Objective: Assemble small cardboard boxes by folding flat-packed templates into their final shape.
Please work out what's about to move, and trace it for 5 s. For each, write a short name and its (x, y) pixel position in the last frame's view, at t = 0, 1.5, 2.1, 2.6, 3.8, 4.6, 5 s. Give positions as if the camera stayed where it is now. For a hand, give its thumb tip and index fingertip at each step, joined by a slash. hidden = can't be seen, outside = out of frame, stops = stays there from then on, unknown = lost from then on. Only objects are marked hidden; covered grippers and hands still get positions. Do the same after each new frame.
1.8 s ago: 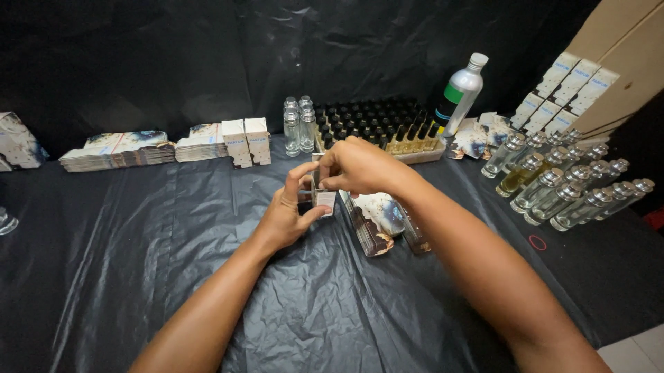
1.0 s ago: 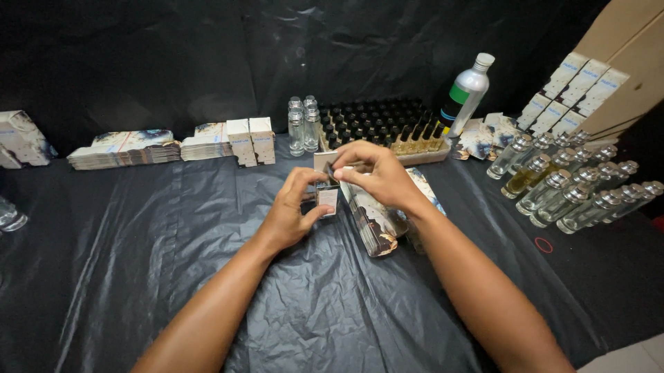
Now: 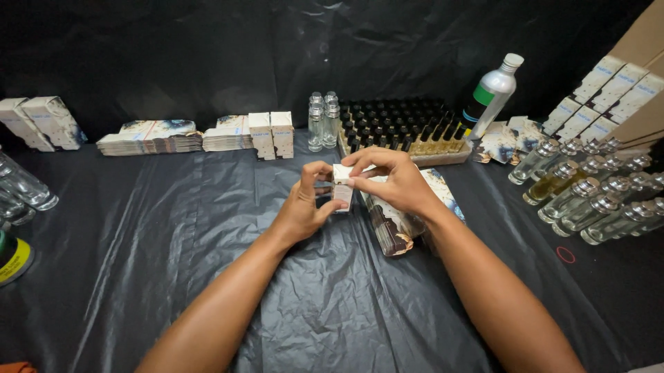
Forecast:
small white patterned perfume box: (342, 189) (310, 169) (234, 139) (239, 138) (238, 131) (238, 130) (239, 135)
left hand: (345, 202)/(328, 169) (315, 182)/(304, 148) (234, 151)/(225, 117) (237, 152)/(232, 117) (297, 132)/(215, 133) (295, 136)/(213, 129) (301, 138)/(212, 131)
right hand: (348, 182)/(351, 175) (369, 141)/(376, 147) (423, 100)/(424, 108) (427, 94)/(425, 106) (421, 98)/(420, 109) (421, 98)/(419, 108) (424, 95)/(423, 105)

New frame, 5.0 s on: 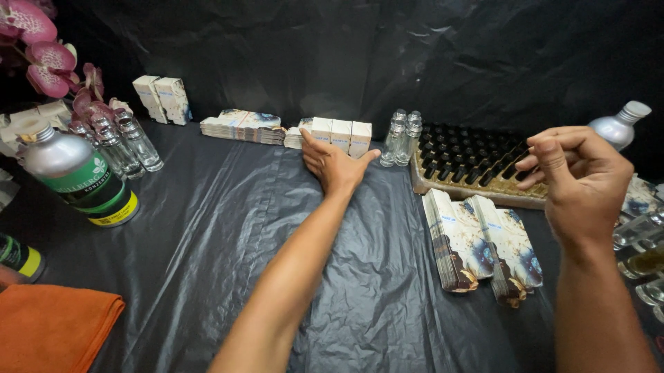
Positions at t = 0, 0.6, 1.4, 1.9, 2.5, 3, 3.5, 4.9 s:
blue and white patterned box template: (508, 245) (508, 245) (512, 246) (512, 245) (538, 233) (531, 218) (508, 227) (503, 219)
left hand: (379, 151)/(301, 130) (368, 171)/(336, 161) (406, 207)/(395, 204) (411, 210)/(399, 204) (492, 229)/(486, 219) (539, 207)/(522, 201) (496, 208)/(505, 206) (493, 209)/(470, 190)
right hand: (538, 134)/(533, 144) (556, 182)/(562, 185) (515, 247)/(532, 254) (524, 245)/(536, 246) (548, 225)/(555, 228) (529, 228)/(524, 230) (518, 233)/(519, 214) (506, 230)/(511, 230)

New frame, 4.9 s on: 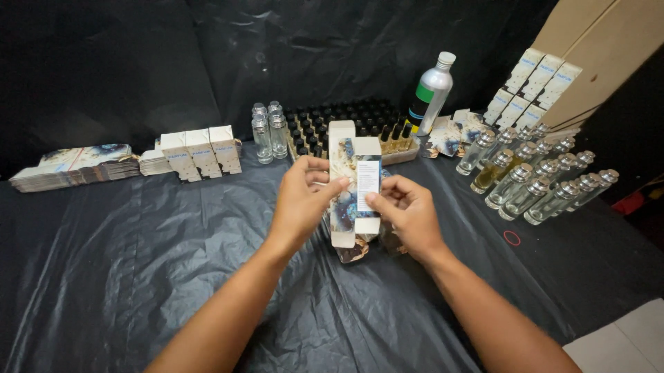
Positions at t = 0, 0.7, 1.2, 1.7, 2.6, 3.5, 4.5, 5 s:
blue and white patterned box template: (355, 186) (345, 186) (340, 195) (338, 202) (334, 201) (312, 160) (317, 199) (330, 207)
left hand: (348, 179)/(329, 167) (347, 184)/(343, 160) (341, 198)/(341, 171) (338, 205)/(340, 178) (333, 207)/(337, 179) (315, 168)/(304, 145) (316, 215)/(314, 188) (333, 227)/(329, 181)
right hand: (367, 194)/(373, 192) (381, 177)/(374, 176) (363, 129)/(362, 138) (351, 153)/(350, 146) (354, 158)/(350, 148) (328, 189)/(323, 158) (351, 117)/(341, 128) (329, 142)/(328, 140)

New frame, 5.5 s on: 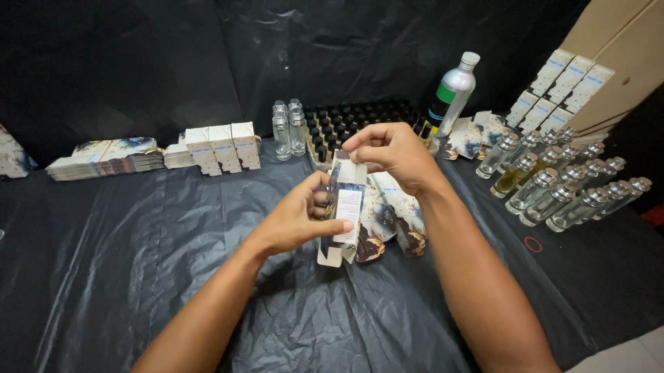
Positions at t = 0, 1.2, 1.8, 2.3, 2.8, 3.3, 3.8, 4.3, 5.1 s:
blue and white patterned box template: (345, 210) (342, 212) (337, 211) (334, 200) (334, 200) (336, 203) (330, 199) (331, 202) (320, 179)
left hand: (351, 229)/(342, 192) (348, 235)/(345, 197) (340, 231)/(334, 172) (337, 218)/(333, 155) (337, 218)/(334, 162) (341, 223)/(332, 164) (334, 213)/(318, 160) (334, 215)/(328, 158) (306, 208)/(299, 154)
right hand: (350, 158)/(348, 148) (345, 163)/(345, 152) (346, 170)/(341, 151) (351, 153)/(340, 138) (348, 163)/(343, 150) (342, 173)/(337, 156) (337, 162)/(336, 151) (338, 167)/(336, 160) (338, 185)/(340, 136)

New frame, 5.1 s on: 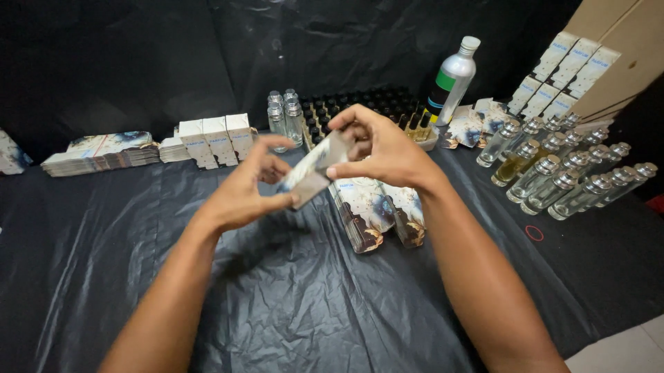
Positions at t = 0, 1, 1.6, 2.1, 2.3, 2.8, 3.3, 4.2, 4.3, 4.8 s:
blue and white patterned box template: (314, 171) (307, 183) stops
small black-capped perfume bottle: hidden hidden (380, 142) (351, 116) (312, 152) hidden hidden hidden hidden hidden
left hand: (301, 200)/(292, 146) (307, 203)/(299, 174) (310, 203)/(300, 174) (311, 205)/(299, 175) (311, 205)/(299, 175) (310, 205)/(300, 175) (311, 205)/(301, 174) (308, 202)/(293, 162) (308, 202)/(293, 162) (310, 199)/(307, 171)
right hand: (332, 176)/(333, 126) (401, 121)/(402, 109) (368, 137)/(367, 130) (365, 97)/(365, 85) (325, 134)/(324, 119) (303, 176)/(306, 169) (306, 183)/(305, 179) (315, 186)/(309, 165) (316, 185)/(308, 170) (325, 169)/(321, 149)

